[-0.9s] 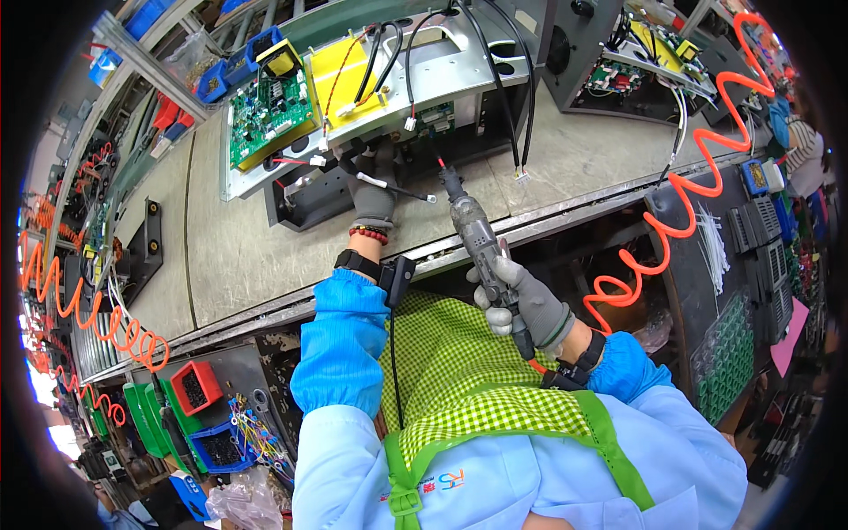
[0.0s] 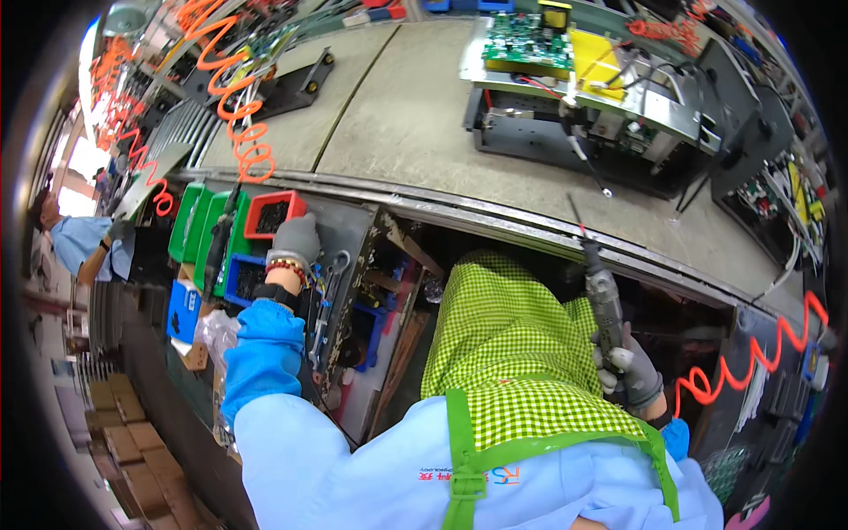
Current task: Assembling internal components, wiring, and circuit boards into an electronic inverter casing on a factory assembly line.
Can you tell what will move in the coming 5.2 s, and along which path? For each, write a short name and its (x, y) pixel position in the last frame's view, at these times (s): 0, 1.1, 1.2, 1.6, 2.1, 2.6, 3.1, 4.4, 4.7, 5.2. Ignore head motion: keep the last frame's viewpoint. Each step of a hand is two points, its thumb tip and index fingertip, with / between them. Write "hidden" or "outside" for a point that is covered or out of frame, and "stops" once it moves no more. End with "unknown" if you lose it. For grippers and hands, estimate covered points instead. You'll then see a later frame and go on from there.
gray pneumatic screwdriver: (604, 302) (633, 306) (632, 307) (633, 314) (646, 305) (662, 287) (685, 262) (665, 263) (661, 260) (660, 253)
small black screw: hidden (601, 188) (603, 190) (598, 200) (624, 192) (640, 178) (645, 175) hidden hidden hidden
left hand: (315, 228)/(312, 222) (593, 168)/(606, 191) (595, 169)/(606, 193) (591, 184)/(591, 202) (606, 169)/(605, 177) (612, 164)/(612, 167) (606, 167)/(604, 167) (618, 166)/(626, 154) (608, 169)/(617, 164) (607, 169)/(620, 156)
right hand: (617, 356)/(598, 337) (628, 363)/(613, 339) (625, 361)/(613, 337) (634, 361)/(608, 351) (641, 346)/(619, 343) (674, 313)/(636, 327) (691, 278)/(668, 315) (657, 315)/(643, 302) (653, 305)/(639, 296) (663, 291)/(638, 294)

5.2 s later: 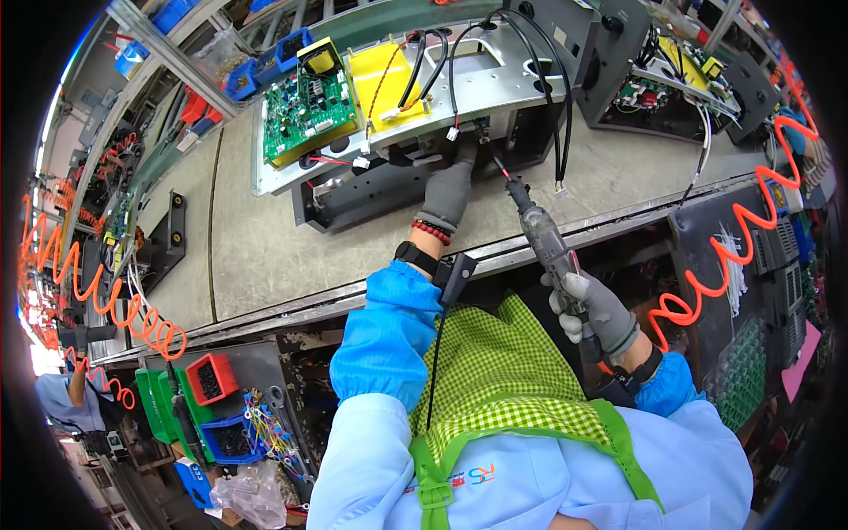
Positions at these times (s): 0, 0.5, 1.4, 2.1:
gray pneumatic screwdriver: (546, 244) (557, 247) (581, 261) (608, 180)
black cable with white sleeve and ring terminal: (425, 160) (429, 156) (443, 161) (432, 178)
left hand: (461, 171)/(469, 149) (471, 156)/(473, 127) (500, 139)/(508, 146) (474, 169)/(499, 192)
right hand: (571, 276)/(549, 285) (607, 242)/(552, 282) (602, 315)/(587, 298) (500, 190)/(492, 172)

